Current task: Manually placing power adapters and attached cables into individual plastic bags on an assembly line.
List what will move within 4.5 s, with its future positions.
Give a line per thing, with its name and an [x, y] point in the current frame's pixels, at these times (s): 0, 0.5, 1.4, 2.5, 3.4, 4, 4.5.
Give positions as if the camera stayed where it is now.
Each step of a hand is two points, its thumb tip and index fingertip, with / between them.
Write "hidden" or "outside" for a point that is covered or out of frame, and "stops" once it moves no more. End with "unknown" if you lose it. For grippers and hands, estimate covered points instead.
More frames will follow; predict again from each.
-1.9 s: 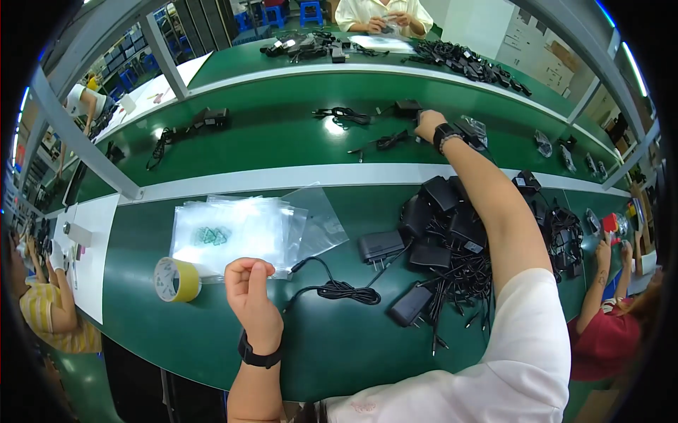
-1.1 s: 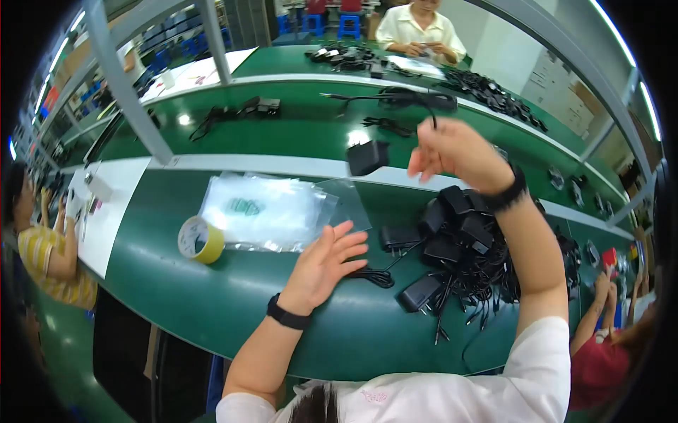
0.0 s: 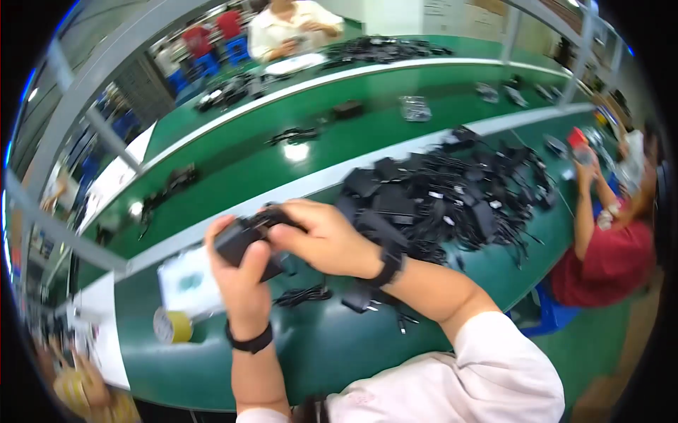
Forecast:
black power adapter with bundled cable: [246, 247] [249, 245] [244, 300] [278, 210] [288, 182] [269, 192] [255, 220]
clear plastic bag: hidden hidden hidden hidden [214, 277] [213, 277] [237, 275]
left hand: [262, 245]/[224, 218] [282, 243]/[242, 223] [281, 269]/[216, 274] [240, 254]/[224, 224] [221, 279]/[211, 283] [188, 278]/[189, 294] [236, 266]/[217, 287]
right hand: [273, 235]/[259, 219] [281, 241]/[259, 195] [266, 232]/[254, 254] [282, 228]/[287, 178] [299, 194]/[308, 154] [286, 208]/[290, 158] [281, 218]/[261, 208]

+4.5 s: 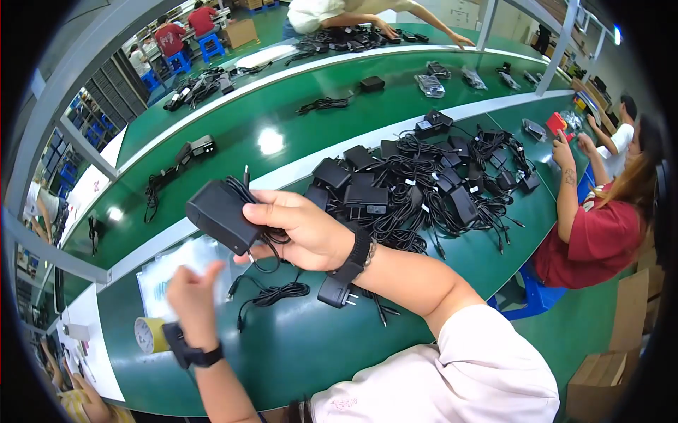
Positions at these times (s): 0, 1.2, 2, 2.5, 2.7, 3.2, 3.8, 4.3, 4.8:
black power adapter with bundled cable: [222, 215] [258, 200] [232, 211] [239, 269] [237, 272] [221, 236] [199, 216] [195, 257] [219, 262]
clear plastic bag: [212, 273] [235, 252] [242, 253] [200, 246] [207, 244] [196, 220] [166, 220] [190, 260] [210, 250]
left hand: [211, 264]/[193, 288] [226, 253]/[219, 263] [222, 254]/[222, 254] [207, 247]/[213, 251] [213, 249]/[219, 255] [242, 252]/[237, 252] [237, 251]/[227, 248] [248, 263]/[248, 262] [198, 255]/[181, 245]
right hand: [248, 210]/[229, 202] [275, 198]/[259, 189] [247, 218]/[244, 191] [259, 279]/[228, 250] [258, 276]/[229, 253] [238, 233]/[225, 224] [219, 218]/[207, 201] [225, 262]/[194, 208] [240, 271]/[212, 240]

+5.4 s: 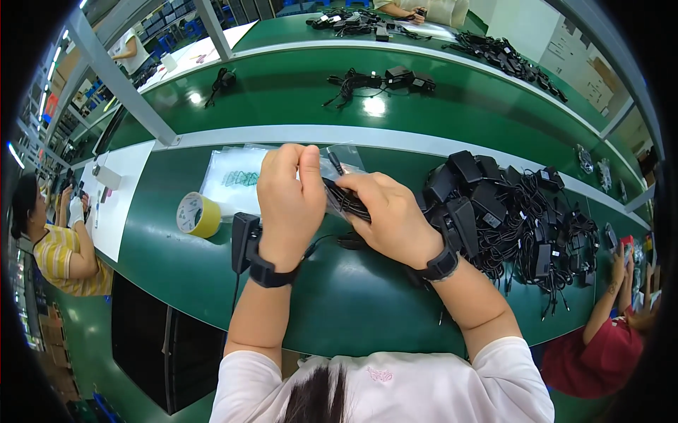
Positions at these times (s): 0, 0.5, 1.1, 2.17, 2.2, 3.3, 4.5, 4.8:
black power adapter with bundled cable: [331, 196] [326, 200] hidden [331, 181] [333, 179] [310, 161] [286, 165] [304, 164]
clear plastic bag: [337, 174] [329, 192] hidden [339, 174] [342, 171] [332, 160] [311, 154] [333, 147]
left hand: [318, 158]/[312, 162] [316, 164]/[306, 181] [335, 203]/[329, 202] [302, 150]/[324, 141] [306, 150]/[327, 144] [329, 158]/[337, 142] [271, 142]/[288, 134] [300, 149]/[317, 138]
right hand: [353, 213]/[343, 182] [354, 219]/[345, 199] [346, 225]/[350, 218] [346, 193]/[344, 153] [350, 188]/[349, 148] [341, 173]/[346, 138] [376, 152]/[371, 170] [396, 117]/[401, 131]

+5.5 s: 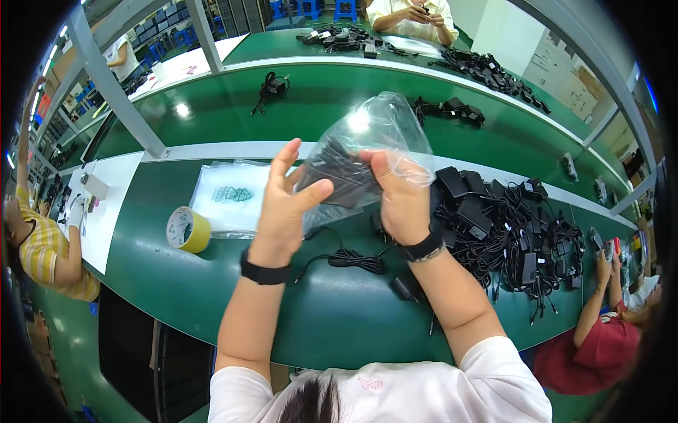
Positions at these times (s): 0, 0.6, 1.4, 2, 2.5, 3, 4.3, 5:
black power adapter with bundled cable: [339, 176] [343, 204] [341, 198] [392, 105] stops
clear plastic bag: [366, 157] [340, 190] [341, 198] [392, 105] stops
black power adapter with bundled cable: [453, 108] [453, 108] [453, 108] [453, 108] [434, 67] [278, 175] [313, 197] [254, 194]
left hand: [328, 182]/[301, 144] [320, 180]/[330, 189] [296, 166]/[312, 175] [141, 219]/[180, 196] [204, 190]/[242, 186] [270, 156]/[277, 151] [320, 180]/[316, 159] [298, 189]/[260, 160]
right hand: [375, 160]/[361, 155] [367, 168]/[343, 176] [354, 176]/[333, 170] [402, 101]/[413, 86] [482, 44]/[480, 49] [446, 231]/[419, 213] [350, 195]/[346, 160] [343, 209]/[326, 217]

